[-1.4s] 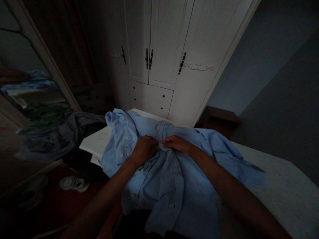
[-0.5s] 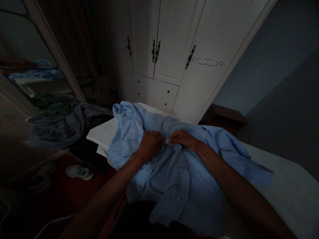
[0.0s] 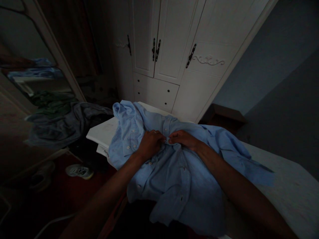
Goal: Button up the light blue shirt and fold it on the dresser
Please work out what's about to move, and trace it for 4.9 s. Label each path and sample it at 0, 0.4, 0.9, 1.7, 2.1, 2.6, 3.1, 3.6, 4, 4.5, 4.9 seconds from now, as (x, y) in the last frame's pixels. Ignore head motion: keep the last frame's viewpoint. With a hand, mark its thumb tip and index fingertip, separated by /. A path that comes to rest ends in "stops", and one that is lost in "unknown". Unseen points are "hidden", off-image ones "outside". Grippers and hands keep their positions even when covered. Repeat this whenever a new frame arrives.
left hand: (163, 140)/(166, 142) (160, 137)/(162, 141) (166, 141)/(164, 134) (164, 137)/(166, 139) stops
right hand: (168, 143)/(169, 142) (175, 140)/(174, 138) (186, 154)/(191, 154) (167, 137)/(164, 140) (168, 137)/(166, 137) (166, 138)/(164, 137) (168, 137)/(169, 138) (169, 139)/(172, 144) (168, 139)/(168, 142) (168, 138)/(164, 139) (167, 138)/(164, 139)

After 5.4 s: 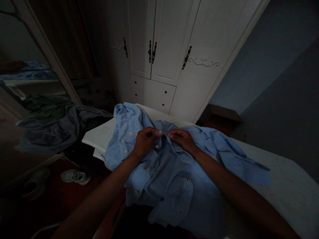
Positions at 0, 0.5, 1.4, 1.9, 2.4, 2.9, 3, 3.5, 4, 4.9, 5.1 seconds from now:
left hand: (162, 133)/(159, 134) (160, 138)/(156, 147) (169, 135)/(167, 134) (168, 132)/(169, 133) (168, 133)/(168, 134) (168, 134)/(168, 133) (168, 135)/(168, 134) (166, 134)/(168, 135) (164, 135)/(168, 135) (160, 129)/(163, 126) (165, 135)/(166, 130)
right hand: (168, 136)/(167, 136) (182, 140)/(181, 141) (169, 134)/(168, 132) (171, 131)/(172, 135) (169, 133)/(168, 132) (170, 132)/(168, 134) (171, 132)/(169, 134) (169, 132)/(170, 134) (169, 132)/(168, 133) (180, 136)/(180, 138) (178, 146)/(176, 149)

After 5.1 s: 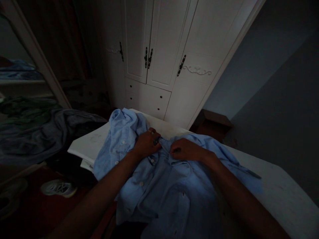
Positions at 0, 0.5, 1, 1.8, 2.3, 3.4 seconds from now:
right hand: (173, 155)/(172, 159) (160, 145)/(160, 138) (166, 137)/(165, 137) (166, 137)/(165, 136) (167, 139)/(164, 136) (165, 139)/(163, 137)

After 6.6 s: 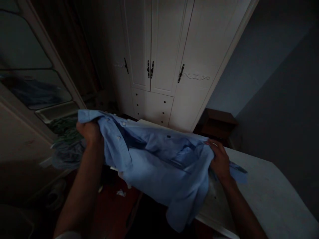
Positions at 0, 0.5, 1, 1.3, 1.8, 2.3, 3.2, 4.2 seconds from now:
light blue shirt: (160, 161) (134, 97) (156, 152) (154, 156) (152, 157) (146, 150) (141, 135) (148, 137)
right hand: (208, 151)/(204, 144) (170, 107)/(168, 103) unknown

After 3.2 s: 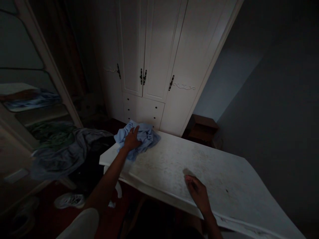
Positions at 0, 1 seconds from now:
light blue shirt: (137, 138) (146, 139)
left hand: (140, 142)/(138, 128) (172, 165)/(173, 170)

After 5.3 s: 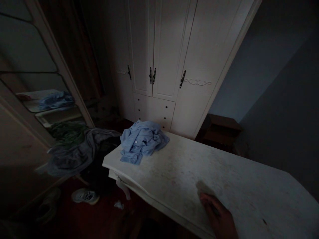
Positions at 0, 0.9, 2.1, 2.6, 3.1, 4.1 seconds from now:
light blue shirt: (142, 140) hidden (215, 163) (250, 202) (200, 196) (206, 197)
right hand: (203, 200)/(200, 198) (203, 200)/(200, 196) (274, 185)/(261, 178) outside (252, 185)/(251, 180) (307, 178)/(287, 173)

